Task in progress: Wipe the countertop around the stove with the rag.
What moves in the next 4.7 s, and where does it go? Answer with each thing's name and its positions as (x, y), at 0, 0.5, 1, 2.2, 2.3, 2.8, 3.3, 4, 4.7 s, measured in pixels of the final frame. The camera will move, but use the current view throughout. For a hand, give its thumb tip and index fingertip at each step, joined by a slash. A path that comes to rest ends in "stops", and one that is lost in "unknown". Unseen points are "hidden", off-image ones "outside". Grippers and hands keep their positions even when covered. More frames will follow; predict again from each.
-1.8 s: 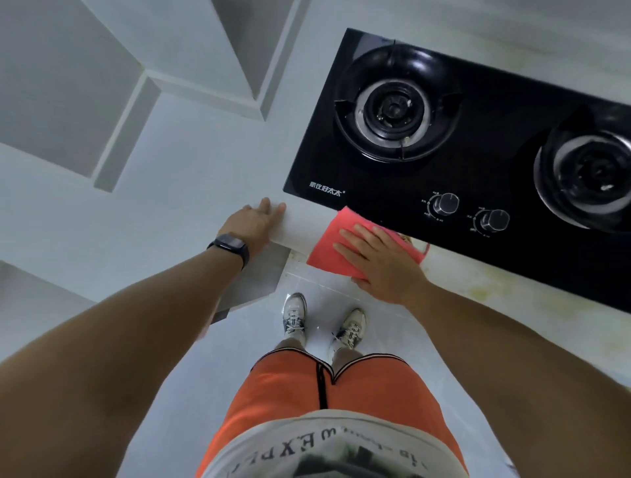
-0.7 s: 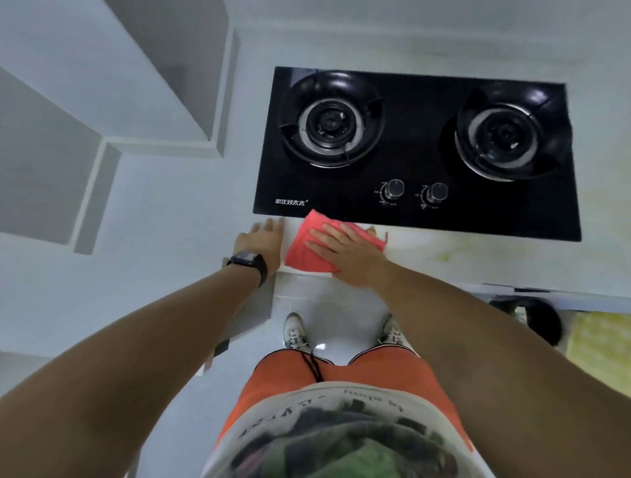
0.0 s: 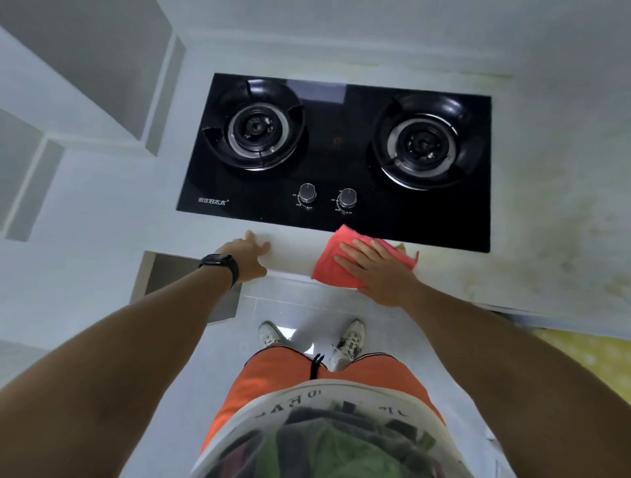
red cleaning rag: (358, 260) (335, 256) (306, 253) (327, 252) (329, 258) (343, 268) (437, 273) (460, 278) (417, 271)
left hand: (258, 271)/(264, 241) (250, 263)/(269, 239) (248, 276)/(269, 240) (253, 281)/(269, 241) (253, 280)/(269, 241) (298, 259)/(310, 227) (350, 274)/(373, 241) (354, 284)/(380, 250) (367, 273)/(379, 247)
right hand: (359, 291)/(341, 254) (336, 281)/(317, 249) (296, 291)/(285, 246) (308, 268)/(304, 243) (311, 277)/(307, 252) (321, 284)/(325, 256) (415, 285)/(415, 255) (443, 290)/(433, 260) (388, 283)/(389, 252)

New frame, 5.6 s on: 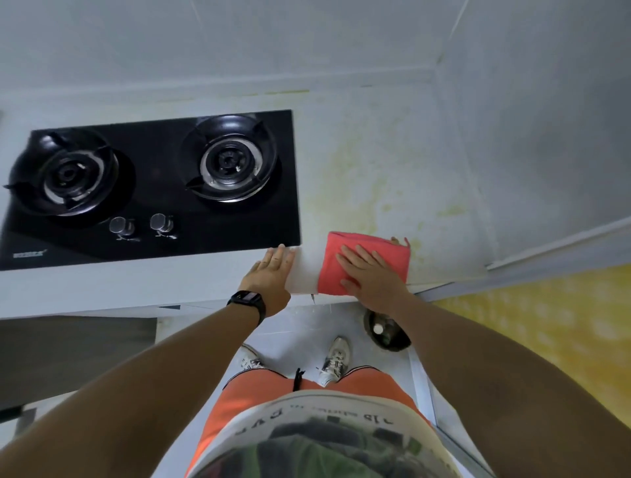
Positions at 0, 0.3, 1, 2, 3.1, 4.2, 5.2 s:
red cleaning rag: (364, 264) (383, 263) (329, 265) (335, 216) (326, 148) (339, 252) (321, 124)
left hand: (277, 287)/(289, 246) (281, 284)/(293, 245) (272, 258)/(280, 241) (282, 220)/(286, 194) stops
right hand: (343, 278)/(339, 253) (361, 275)/(357, 251) (307, 270)/(309, 243) (307, 215)/(318, 195) (302, 148)/(308, 130) (314, 250)/(324, 228) (299, 123)/(305, 106)

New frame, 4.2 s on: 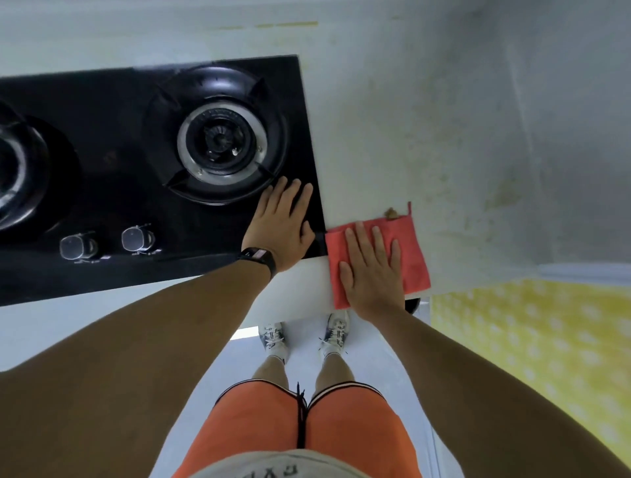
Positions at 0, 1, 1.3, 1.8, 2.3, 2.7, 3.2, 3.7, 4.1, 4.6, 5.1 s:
red cleaning rag: (377, 261) (341, 80) (343, 83) (405, 225) (452, 260) (451, 235) (436, 159) (425, 104) (421, 88) (443, 204) (489, 249)
left hand: (303, 224)/(303, 188) (303, 224)/(302, 186) (302, 224)/(302, 187) (312, 230)/(313, 193) (345, 288)/(316, 202) (346, 287)/(314, 200) (345, 284)/(316, 197) (345, 282)/(315, 194) (345, 282)/(315, 194) (349, 287)/(318, 195) (343, 286)/(321, 193)
right hand: (346, 261)/(354, 229) (312, 78)/(316, 50) (314, 82)/(319, 56) (377, 234)/(380, 205) (420, 264)/(446, 229) (409, 241)/(446, 201) (394, 168)/(427, 128) (384, 117)/(413, 77) (381, 100)/(409, 61) (407, 222)/(429, 173) (456, 263)/(483, 215)

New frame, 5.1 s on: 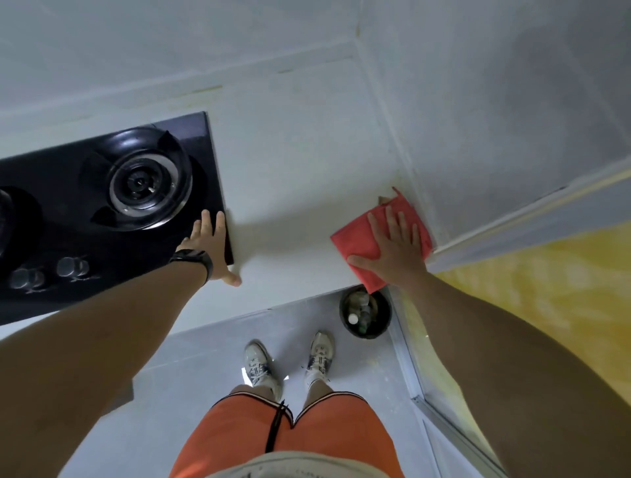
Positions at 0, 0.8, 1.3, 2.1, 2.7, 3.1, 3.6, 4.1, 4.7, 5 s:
red cleaning rag: (381, 241) (357, 161) (340, 116) (341, 245) (222, 271) (102, 306) (72, 260) outside outside outside
left hand: (241, 288)/(215, 210) (240, 283)/(215, 208) (243, 281)/(217, 206) (226, 282)/(216, 245) (99, 341)/(115, 329) (28, 353)/(52, 337) outside/(6, 301) outside outside outside
right hand: (350, 258)/(374, 213) (328, 175)/(354, 138) (311, 127)/(335, 96) (314, 253)/(324, 231) (194, 286)/(199, 255) (69, 321)/(80, 294) (44, 257)/(64, 240) outside/(9, 201) outside outside

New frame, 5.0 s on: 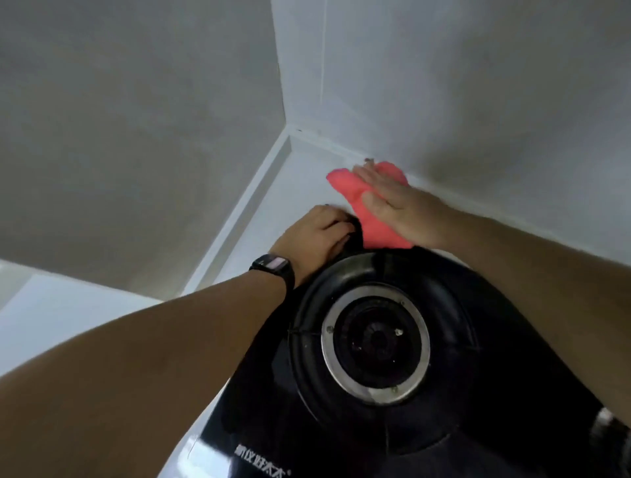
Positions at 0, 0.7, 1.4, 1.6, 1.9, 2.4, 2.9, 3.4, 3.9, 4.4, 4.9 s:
red cleaning rag: (375, 204) (367, 207) (519, 274) (546, 290) (622, 324) (598, 318) (548, 292) (545, 293) outside outside outside
left hand: (344, 238)/(346, 228) (340, 234)/(347, 220) (527, 317)/(490, 291) (525, 397)/(472, 318) (519, 400)/(475, 308) (537, 390)/(491, 308) (534, 385)/(497, 305) (526, 397)/(492, 305) (514, 393)/(499, 285) (609, 365)/(591, 337) outside
right hand: (361, 193)/(355, 164) (345, 212)/(331, 189) (472, 281)/(460, 248) (511, 303)/(501, 258) (587, 342)/(576, 288) (560, 324)/(549, 277) (517, 302)/(501, 260) (524, 319)/(523, 267) outside outside outside

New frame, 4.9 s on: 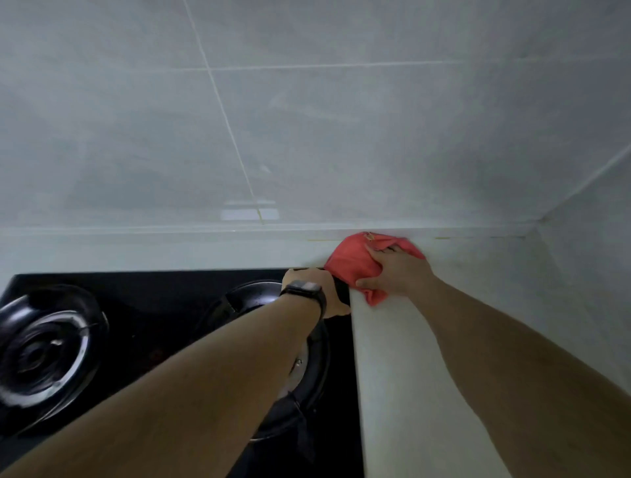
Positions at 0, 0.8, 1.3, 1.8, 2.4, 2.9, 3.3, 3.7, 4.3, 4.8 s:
red cleaning rag: (373, 264) (315, 255) (421, 265) (370, 262) (481, 296) (434, 256) (455, 253) (507, 250) (444, 258) (531, 318)
left hand: (349, 306)/(328, 287) (341, 322)/(330, 297) (348, 326)/(330, 298) (348, 329)/(331, 302) (351, 332)/(330, 306) (346, 332)/(328, 306) (348, 334)/(330, 307) (352, 332)/(325, 304) (351, 328)/(327, 302) (418, 352)/(408, 345)
right hand: (355, 282)/(369, 239) (309, 255)/(299, 243) (410, 270)/(410, 243) (358, 279)/(356, 261) (453, 296)/(479, 274) (417, 269)/(422, 247) (450, 265)/(440, 241) (499, 260)/(508, 244) (436, 273)/(433, 256) (515, 338)/(526, 320)

